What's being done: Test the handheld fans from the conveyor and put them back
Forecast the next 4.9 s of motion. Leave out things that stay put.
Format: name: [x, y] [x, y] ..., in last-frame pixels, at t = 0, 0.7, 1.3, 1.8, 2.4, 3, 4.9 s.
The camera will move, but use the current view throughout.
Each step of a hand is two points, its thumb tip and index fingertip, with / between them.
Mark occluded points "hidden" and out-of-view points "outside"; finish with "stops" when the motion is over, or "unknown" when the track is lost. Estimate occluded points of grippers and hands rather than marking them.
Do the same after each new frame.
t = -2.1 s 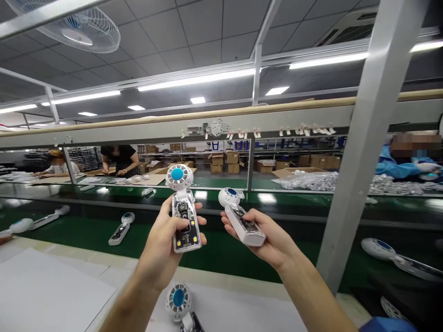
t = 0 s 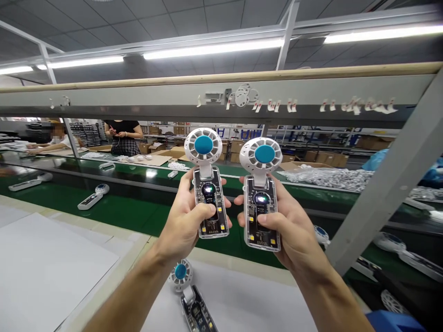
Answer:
white handheld fan with blue hub: [208, 184] [171, 194] [155, 195] [171, 220] [178, 214] [186, 214] hidden
white handheld fan with blue hub: [262, 194] [277, 209] [339, 213] [232, 223] [198, 220] [139, 217] [139, 217]
left hand: [221, 203]/[206, 172] [204, 186]/[191, 189] [195, 186]/[188, 191] [209, 193]/[201, 196] [211, 192]/[203, 199] [190, 198]/[188, 198] unknown
right hand: [254, 211]/[252, 173] [244, 203]/[252, 196] [276, 198]/[277, 197] [229, 223]/[231, 218] [191, 238]/[195, 215] [259, 242]/[263, 238] unknown

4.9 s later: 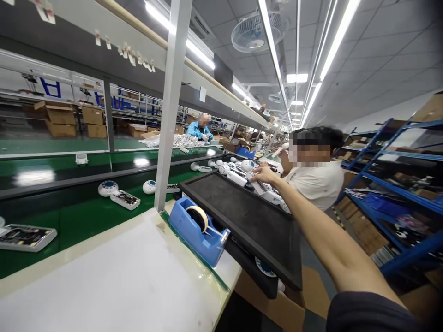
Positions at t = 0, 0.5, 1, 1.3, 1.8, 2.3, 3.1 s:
white handheld fan with blue hub: [258, 183] [231, 179] hidden hidden hidden hidden hidden
white handheld fan with blue hub: [21, 237] [21, 237] outside outside outside hidden hidden
white handheld fan with blue hub: [119, 195] [119, 195] [119, 195] [42, 218] outside outside outside
right hand: [248, 174]/[251, 173] [222, 180]/[224, 175] [100, 219]/[106, 210] [64, 222]/[75, 218] [32, 182]/[33, 173] [35, 167]/[46, 139] [18, 179]/[29, 124]

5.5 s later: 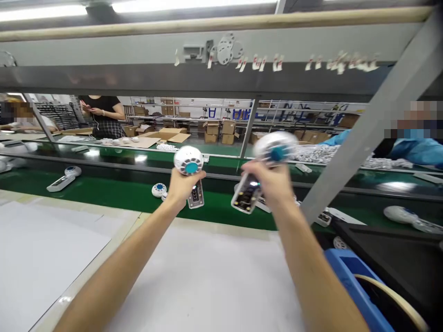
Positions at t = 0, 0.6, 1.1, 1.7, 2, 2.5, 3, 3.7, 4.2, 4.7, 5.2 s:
white handheld fan with blue hub: [192, 175] [200, 200] [77, 184] stops
white handheld fan with blue hub: hidden [227, 200] [95, 184] stops
white handheld fan with blue hub: [162, 193] [162, 193] [157, 192] hidden [206, 139] [192, 141] [184, 138] [187, 144] [168, 169] [157, 160] [167, 189]
white handheld fan with blue hub: [344, 205] [344, 205] [242, 198] [265, 151] [254, 146] [245, 148] [240, 150] [240, 149] [271, 171] [302, 163] [231, 197]
left hand: [205, 173]/[198, 175] [192, 190]/[187, 187] [168, 184]/[163, 185] [199, 159]/[195, 143] [214, 173]/[201, 140] [208, 173]/[198, 137] [206, 174]/[192, 138] [206, 167]/[198, 144] [192, 150]/[185, 154] [181, 152]/[172, 154] [179, 185]/[173, 184]

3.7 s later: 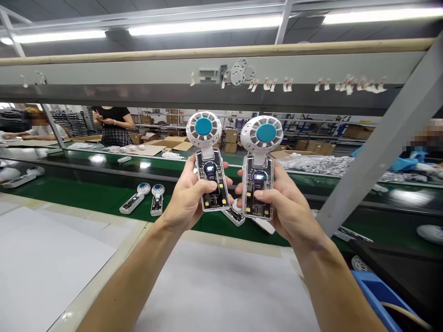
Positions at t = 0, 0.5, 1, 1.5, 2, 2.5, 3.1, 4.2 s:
white handheld fan with blue hub: [209, 161] [188, 185] [177, 173] [180, 200] [82, 188] stops
white handheld fan with blue hub: [260, 167] [291, 194] [316, 190] [242, 210] [132, 195] stops
white handheld fan with blue hub: [233, 214] [233, 214] [233, 214] [233, 214] [186, 203] [196, 196] [219, 157] [218, 160]
white handheld fan with blue hub: [263, 224] [263, 224] [263, 224] [263, 224] [215, 211] [238, 177] [271, 158] [269, 165]
left hand: [222, 181]/[211, 157] [208, 165]/[199, 168] [194, 164]/[185, 165] [185, 195]/[179, 193] [193, 203]/[185, 202] [202, 196]/[201, 199] [222, 177]/[208, 153] [225, 179]/[209, 151]
right hand: [252, 190]/[254, 154] [262, 186]/[260, 178] [277, 178]/[275, 176] [238, 204]/[242, 198] [218, 208]/[217, 213] [237, 184]/[232, 175] [252, 178]/[253, 162] [252, 186]/[255, 154]

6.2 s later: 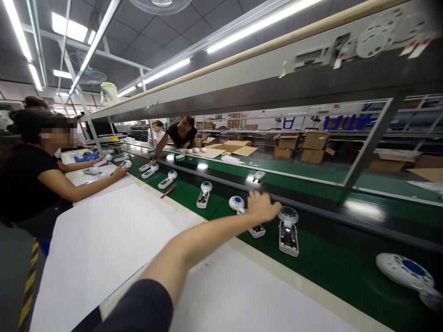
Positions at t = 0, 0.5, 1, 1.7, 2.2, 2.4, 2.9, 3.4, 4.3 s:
white handheld fan with blue hub: [246, 216] [246, 216] [246, 216] [246, 216] [230, 184] [226, 177] [322, 158] [358, 166] [352, 171]
white handheld fan with blue hub: [417, 281] [417, 281] [417, 281] [417, 281] [374, 264] [408, 228] outside hidden outside
red pen: [168, 192] [192, 192] [235, 193] outside stops

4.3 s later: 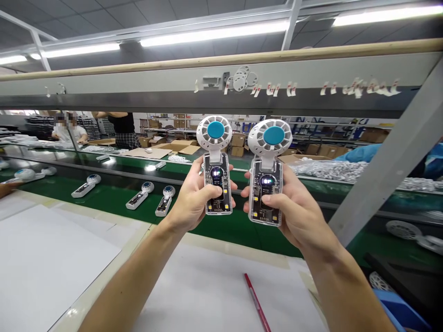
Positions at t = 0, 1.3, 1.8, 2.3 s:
white handheld fan with blue hub: [217, 166] [180, 175] [189, 176] [195, 176]
white handheld fan with blue hub: [268, 172] [275, 195] [307, 189] [328, 185]
left hand: [229, 188]/[218, 160] [209, 175]/[195, 171] unknown
right hand: [258, 192]/[259, 161] [259, 186]/[264, 186] unknown

